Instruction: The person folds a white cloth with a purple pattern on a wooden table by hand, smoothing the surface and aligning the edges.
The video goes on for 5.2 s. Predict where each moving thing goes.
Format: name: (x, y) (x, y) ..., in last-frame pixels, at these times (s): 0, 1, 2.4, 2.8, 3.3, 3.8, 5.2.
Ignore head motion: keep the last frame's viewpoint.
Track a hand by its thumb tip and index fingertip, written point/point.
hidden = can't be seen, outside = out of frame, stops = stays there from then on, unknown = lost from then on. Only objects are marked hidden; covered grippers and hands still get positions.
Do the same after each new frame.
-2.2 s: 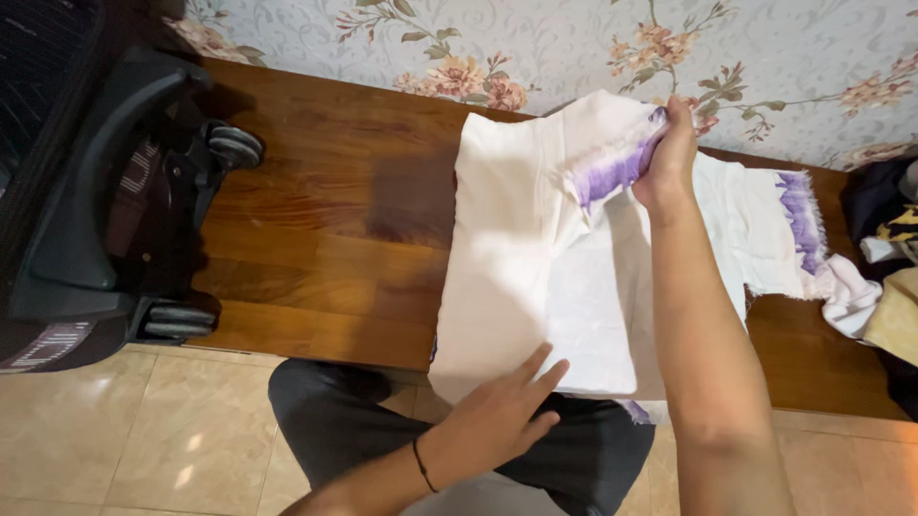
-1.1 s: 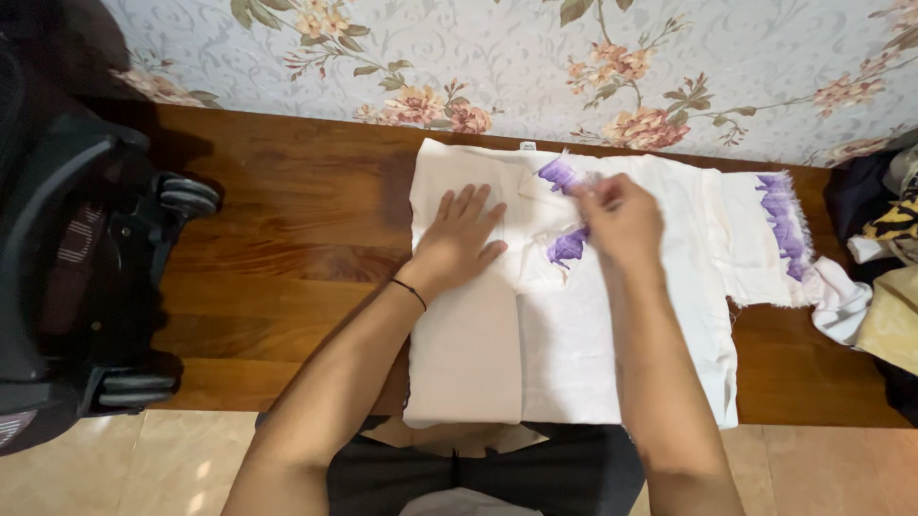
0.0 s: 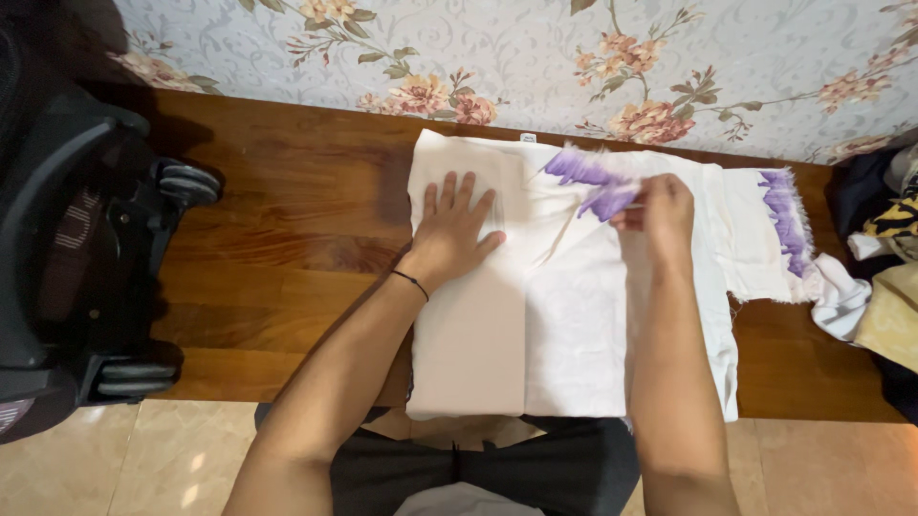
white shirt with purple fringed trim: (578, 282) (574, 280) (571, 282) (575, 279) (575, 284) (574, 283) (521, 277)
left hand: (501, 237)/(489, 192) (476, 174)/(472, 179) (446, 213)/(412, 147) (468, 198)/(456, 144) (479, 198)/(475, 171) (450, 186)/(449, 175) (455, 232)/(433, 174)
right hand: (650, 173)/(634, 185) (511, 232)/(528, 219) (493, 273)/(507, 264) (480, 255)/(488, 204) (496, 253)/(498, 202) (507, 281)/(517, 267) (574, 212)/(589, 174)

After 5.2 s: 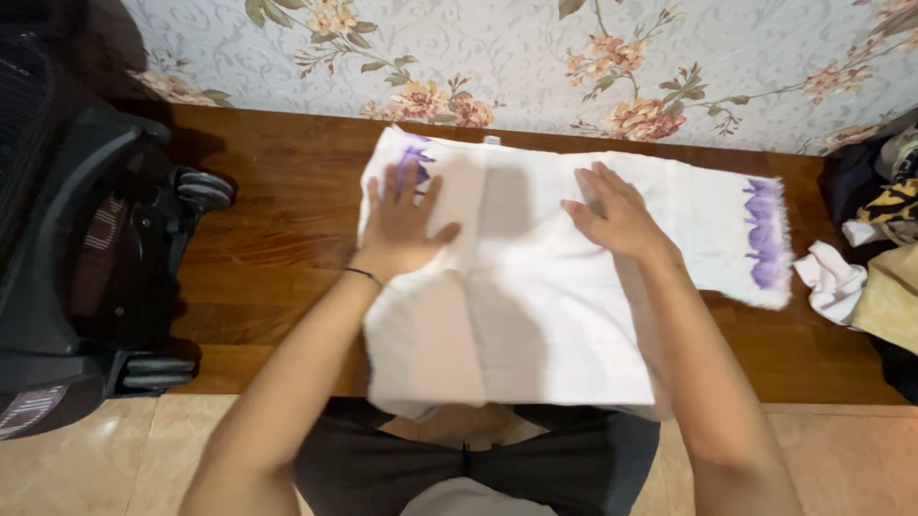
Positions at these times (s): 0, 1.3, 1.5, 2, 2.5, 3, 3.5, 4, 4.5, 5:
white shirt with purple fringed trim: (524, 272) (459, 264) (458, 266) (429, 261) (410, 265) (406, 270) (411, 266) stops
left hand: (459, 230)/(436, 177) (624, 430)/(617, 422) (623, 437)/(616, 429) (536, 431)/(541, 422) (445, 424)/(450, 410) (479, 237)/(472, 211) (465, 242)/(474, 230) (451, 246)/(454, 228) (466, 220)/(448, 218) (450, 217)/(438, 225)
right hand: (572, 207)/(586, 172) (683, 210)/(704, 221) (692, 191)/(697, 200) (623, 86)/(608, 87) (512, 83)/(503, 96) (521, 191)/(542, 169) (528, 203)/(538, 184) (521, 207)/(528, 196) (526, 173)/(537, 164) (442, 145)/(453, 147)

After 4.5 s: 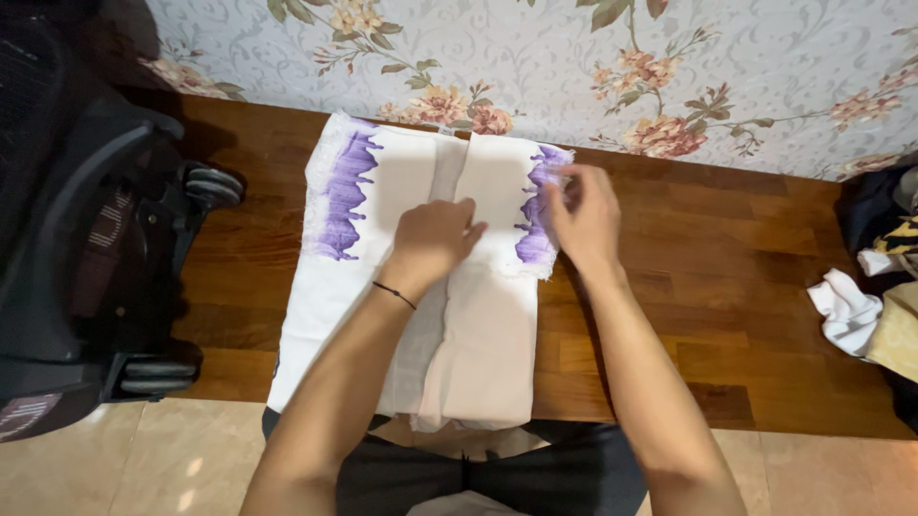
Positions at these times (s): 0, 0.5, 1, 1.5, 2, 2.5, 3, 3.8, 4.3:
white shirt with purple fringed trim: (422, 275) (424, 276) (422, 280) (497, 289) (500, 284) (502, 282) (498, 283) (496, 281) (499, 294)
left hand: (481, 231)/(462, 228) (464, 227)/(451, 234) (434, 200)/(416, 177) (486, 229)/(466, 191) (463, 215)/(455, 181) (534, 314)/(506, 309) (529, 311)/(511, 312) (475, 227)/(448, 176) (495, 223)/(485, 176)
right hand: (546, 187)/(557, 179) (461, 151)/(471, 155) (482, 237)/(504, 190) (562, 244)/(570, 199) (543, 226)/(569, 187) (516, 209)/(542, 212) (524, 185)/(533, 189) (526, 241)/(551, 194) (528, 243)/(555, 195)

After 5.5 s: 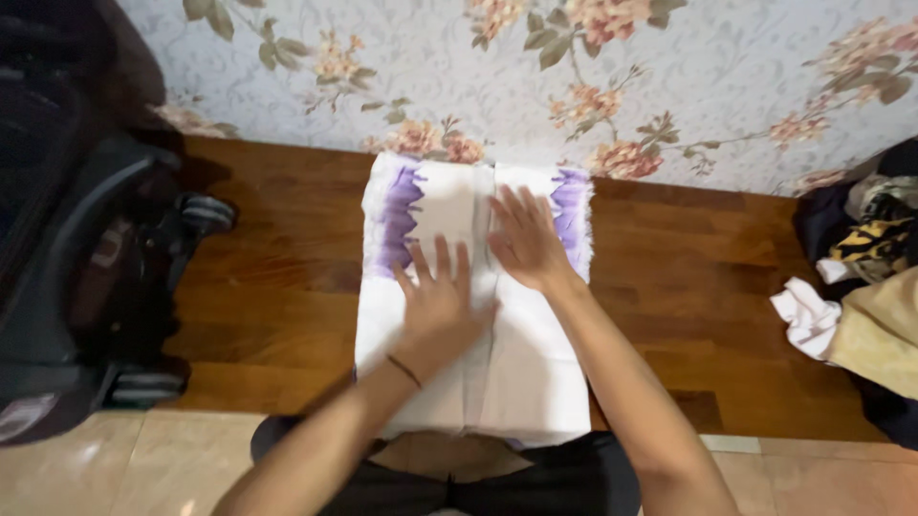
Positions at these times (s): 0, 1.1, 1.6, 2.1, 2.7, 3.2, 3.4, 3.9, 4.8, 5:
white shirt with purple fringed trim: (473, 297) (492, 315) (507, 286) (511, 286) (492, 277) (492, 280) (488, 280) (417, 282) stops
left hand: (494, 304)/(459, 247) (462, 374)/(423, 313) (435, 290)/(428, 227) (369, 310)/(349, 251) (475, 248)/(448, 203) (439, 234)/(411, 196) (430, 240)/(403, 201) (471, 250)/(458, 206) (536, 300)/(514, 237) (540, 303)/(514, 238)
right hand: (490, 238)/(493, 198) (572, 251)/(580, 222) (618, 257)/(649, 238) (576, 259)/(598, 226) (528, 235)/(548, 201) (557, 236)/(579, 208) (544, 238)/(569, 211) (525, 261)/(515, 226) (542, 250)/(540, 215) (551, 232)/(552, 196)

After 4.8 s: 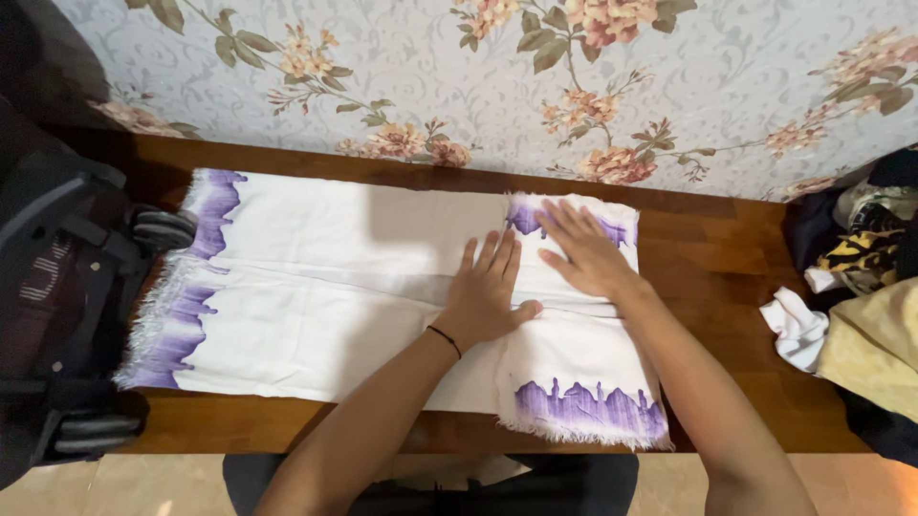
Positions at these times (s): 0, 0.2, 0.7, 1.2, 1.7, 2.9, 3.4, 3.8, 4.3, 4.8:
white shirt with purple fringed trim: (402, 291) (407, 290) (404, 289) (413, 289) (417, 291) (481, 287) (482, 287) (480, 294) (487, 289) (471, 287)
left hand: (538, 309)/(513, 240) (542, 312)/(514, 242) (543, 312)/(516, 243) (556, 334)/(551, 280) (527, 266)/(521, 224) (478, 242)/(476, 232) (479, 243)/(464, 253) (483, 248)/(468, 263) (488, 244)/(476, 256) (456, 236)/(445, 238)
right hand: (543, 254)/(539, 216) (552, 234)/(552, 196) (517, 231)/(517, 196) (549, 365)/(572, 313) (550, 287)/(564, 244) (499, 248)/(512, 209) (474, 267)/(478, 240) (472, 273)/(474, 249) (484, 264)/(479, 245) (462, 270)/(463, 237)

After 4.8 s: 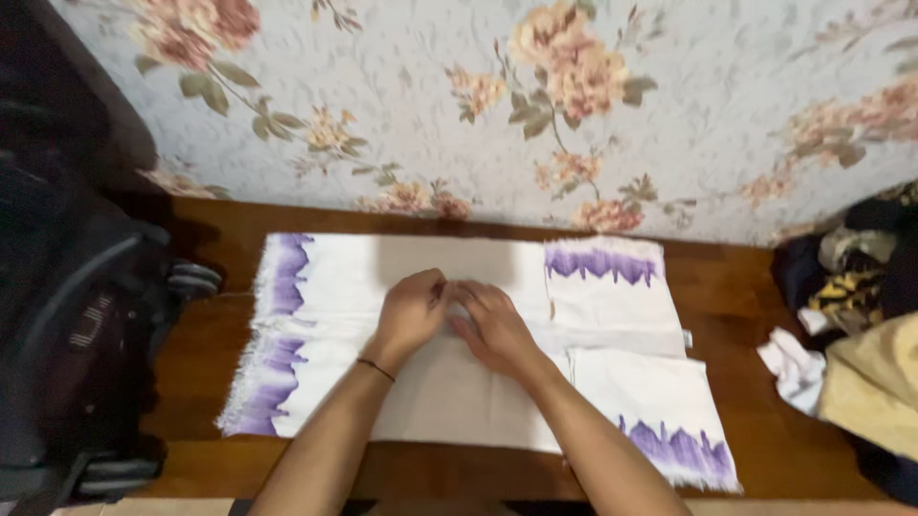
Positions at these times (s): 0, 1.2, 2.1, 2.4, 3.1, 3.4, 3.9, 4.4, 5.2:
white shirt with purple fringed trim: (466, 335) (479, 337) (509, 344) (512, 348) (513, 341) (485, 339) (448, 338) (443, 339) (459, 338)
left hand: (451, 287)/(442, 289) (389, 284)/(364, 249) (360, 339)/(359, 330) (339, 322)/(338, 319) (394, 375)/(387, 336) (354, 380)/(347, 328) (530, 337)/(536, 328) (566, 356)/(563, 346) (501, 381)/(497, 323)
right hand: (457, 319)/(457, 288) (526, 287)/(559, 255) (535, 342)/(544, 338) (517, 360)/(531, 352) (574, 335)/(574, 329) (610, 350)/(612, 340) (625, 347)/(624, 340) (650, 359)/(658, 351) (560, 342)/(581, 296)

